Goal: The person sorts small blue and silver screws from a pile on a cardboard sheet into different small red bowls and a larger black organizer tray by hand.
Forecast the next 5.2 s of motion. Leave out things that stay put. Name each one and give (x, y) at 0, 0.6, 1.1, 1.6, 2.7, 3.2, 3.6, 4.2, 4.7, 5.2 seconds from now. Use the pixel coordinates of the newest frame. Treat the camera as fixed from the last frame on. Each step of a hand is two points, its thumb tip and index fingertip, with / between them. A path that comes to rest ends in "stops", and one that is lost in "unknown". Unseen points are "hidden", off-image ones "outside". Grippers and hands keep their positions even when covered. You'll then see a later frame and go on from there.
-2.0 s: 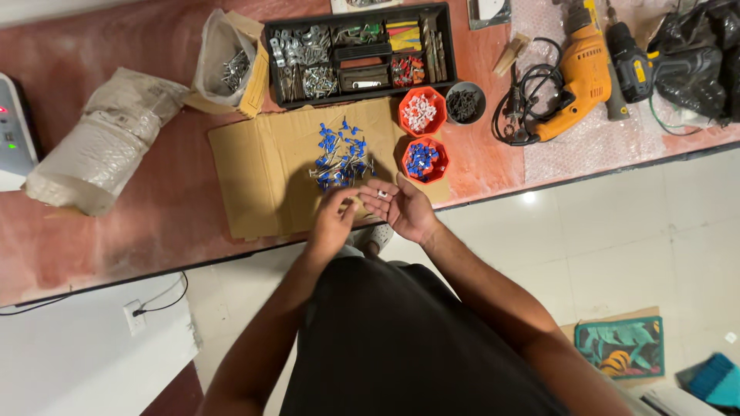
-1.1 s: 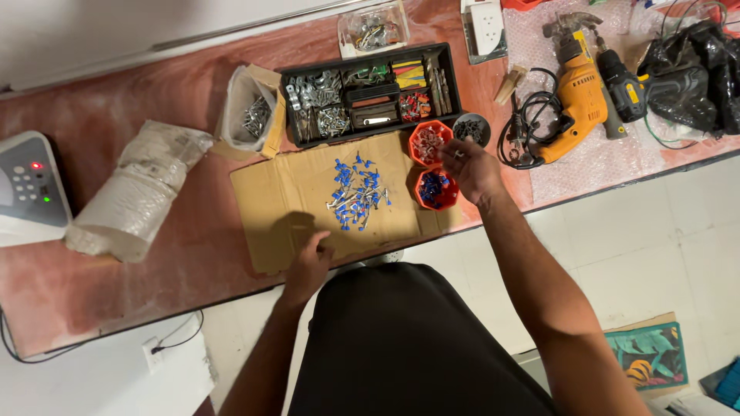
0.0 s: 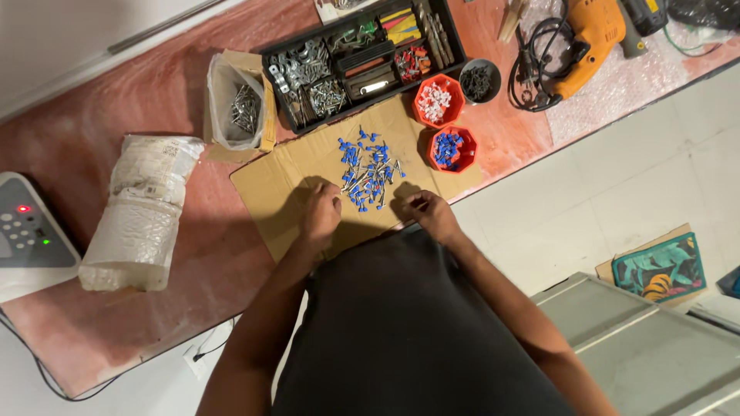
silver screw: hidden hidden hidden (368, 180) (377, 46) outside hidden hidden hidden hidden
silver screw: hidden hidden hidden hidden hidden (325, 171) (328, 161) (339, 180) (352, 181) (365, 183)
left hand: (340, 200)/(338, 191) (357, 179)/(357, 182) (360, 182)/(358, 177) (370, 180)/(368, 172) (342, 137)/(327, 121) (329, 172)/(326, 169) (329, 166)/(326, 162) (344, 178)/(340, 173) (348, 179)/(347, 177) (364, 172)/(364, 170)
right hand: (408, 211)/(410, 203) (406, 216)/(407, 209) (403, 213)/(405, 208) (397, 204)/(400, 202) (381, 50)/(378, 53) outside (367, 9)/(368, 10) (401, 177)/(398, 177) (399, 189)/(397, 188) (396, 184)/(396, 185)

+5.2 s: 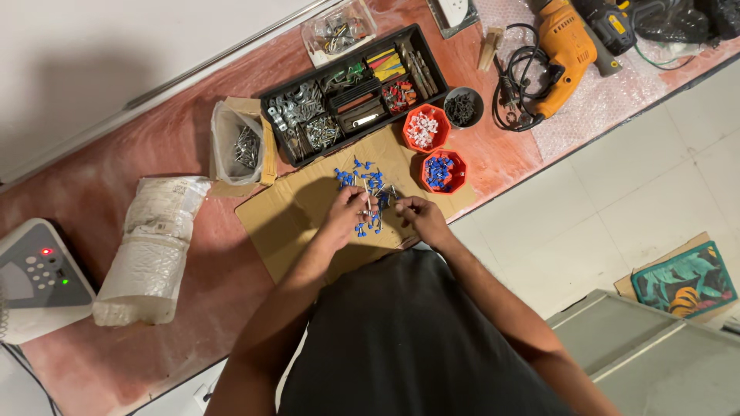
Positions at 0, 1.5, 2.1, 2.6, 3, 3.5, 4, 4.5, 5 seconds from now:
silver screw: (368, 208) (339, 201) (341, 201) (339, 210) (345, 211) (357, 213) (343, 211) (345, 215) (352, 213)
left hand: (366, 197)/(366, 196) (338, 201)/(336, 198) (347, 201)/(343, 197) (341, 211)/(338, 206) (345, 214)/(342, 207) (360, 212)/(356, 204) (346, 213)/(342, 208) (349, 216)/(346, 211) (354, 213)/(352, 209)
right hand: (399, 208)/(398, 208) (366, 40)/(365, 42) (394, 193)/(396, 180) (398, 200)/(403, 194) (404, 201)/(407, 198) (410, 199)/(410, 192) (438, 177)/(441, 169) (394, 203)/(395, 197) (388, 200)/(390, 199)

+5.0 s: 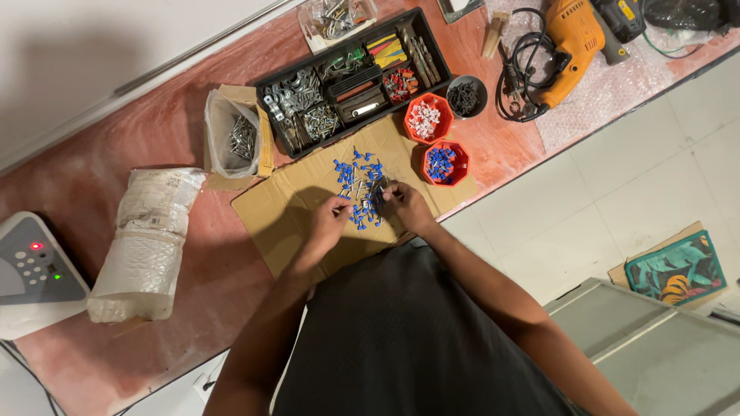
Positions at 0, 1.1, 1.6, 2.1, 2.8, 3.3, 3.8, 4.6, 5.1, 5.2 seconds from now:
left hand: (350, 207)/(348, 203) (239, 130)/(233, 122) (249, 137)/(246, 132) (355, 208)/(354, 205) (357, 199)/(360, 192) (348, 201)/(352, 190) (332, 190)/(342, 185) (314, 176)/(352, 177) stops
right hand: (385, 194)/(387, 193) (384, 199)/(383, 194) (395, 199)/(395, 196) (395, 190)/(398, 183) (383, 200)/(383, 199) (389, 187)/(394, 184) (389, 186)/(394, 182) (378, 184)/(375, 184) (391, 193)/(397, 188) (389, 193)/(396, 190)

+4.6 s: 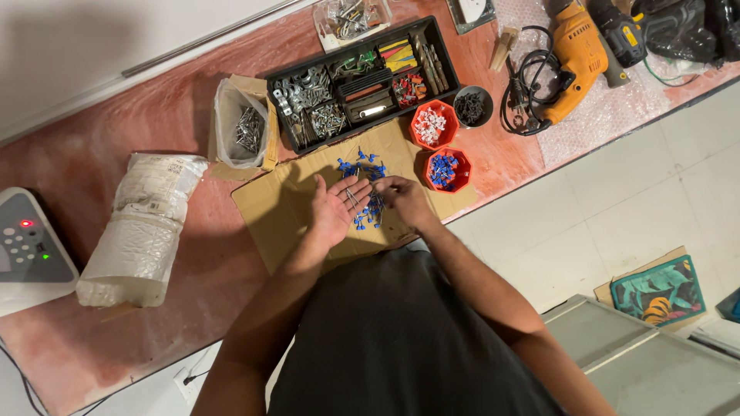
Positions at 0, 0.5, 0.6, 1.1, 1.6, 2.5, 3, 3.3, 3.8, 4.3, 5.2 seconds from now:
handful of silver screws: (349, 198) (345, 200) (346, 200) (350, 198) (353, 194) (338, 195) (343, 196) (350, 193) (304, 165) (243, 136) hidden
left hand: (315, 175)/(353, 180) (312, 178)/(350, 182) (312, 177)/(351, 182) (315, 175)/(356, 182) (320, 172)/(359, 179) (320, 174)/(343, 177) (317, 171)/(348, 177) (323, 169)/(355, 175) (263, 145)/(306, 145) (182, 122)/(238, 114) (233, 131)/(251, 125)
right hand: (378, 188)/(376, 188) (391, 198)/(397, 194) (389, 197)/(396, 195) (386, 194)/(390, 192) (380, 189)/(379, 186) (386, 184)/(385, 176) (385, 188)/(386, 184) (370, 189)/(372, 188) (394, 192)/(394, 193) (401, 196)/(400, 196) (405, 195)/(403, 195)

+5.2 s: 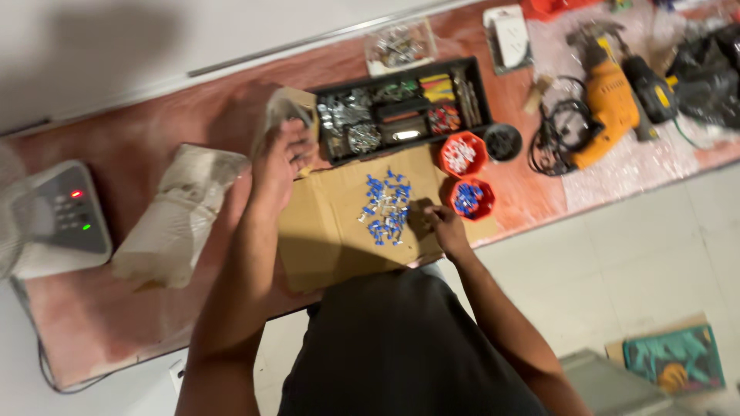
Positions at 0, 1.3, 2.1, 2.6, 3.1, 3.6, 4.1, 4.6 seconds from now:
few silver screws: hidden hidden (366, 210) (363, 210) (371, 210) (379, 210) (388, 210) (385, 217)
silver screw: hidden hidden hidden (414, 205) (429, 206) (428, 211) (433, 213) hidden
left hand: (281, 128)/(296, 126) (375, 202)/(382, 203) (349, 191)/(371, 199) (354, 192)/(367, 201) (379, 195)/(379, 194) (385, 199)/(385, 195) (380, 199)/(393, 197) (371, 198)/(391, 199)
right hand: (428, 213)/(426, 212) (422, 226)/(424, 223) (396, 209)/(401, 202) (418, 211)/(418, 207) (438, 213)/(434, 205) (441, 210)/(431, 204) (453, 195)/(428, 195) (428, 208)/(412, 195)

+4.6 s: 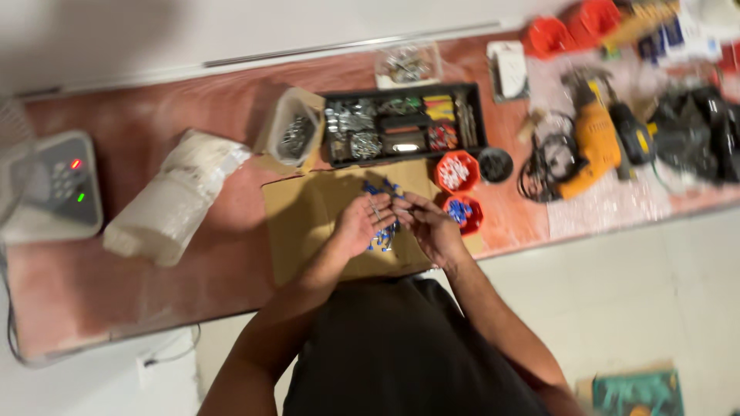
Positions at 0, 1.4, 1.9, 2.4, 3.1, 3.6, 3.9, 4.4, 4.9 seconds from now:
few silver screws: (376, 214) (260, 122) hidden hidden hidden hidden hidden hidden hidden
few long silver screws: hidden hidden hidden (332, 209) (331, 209) (342, 217) (349, 223) (361, 231) (332, 204)
long silver screw: hidden hidden hidden hidden hidden (384, 200) (381, 207) (373, 225) hidden
left hand: (365, 193)/(384, 197) (234, 86)/(269, 106) (256, 88)/(267, 87) (329, 213)/(328, 211) (335, 212)/(332, 210) (351, 198)/(366, 201) (362, 206)/(364, 202) (363, 230)/(371, 231) (326, 197)/(338, 191)
right hand: (419, 209)/(405, 195) (396, 206)/(389, 206) (390, 202)/(390, 198) (370, 201)/(369, 194) (371, 202)/(367, 199) (387, 208)/(381, 209) (385, 214)/(387, 213) (377, 231)/(374, 222) (374, 206)/(372, 199)

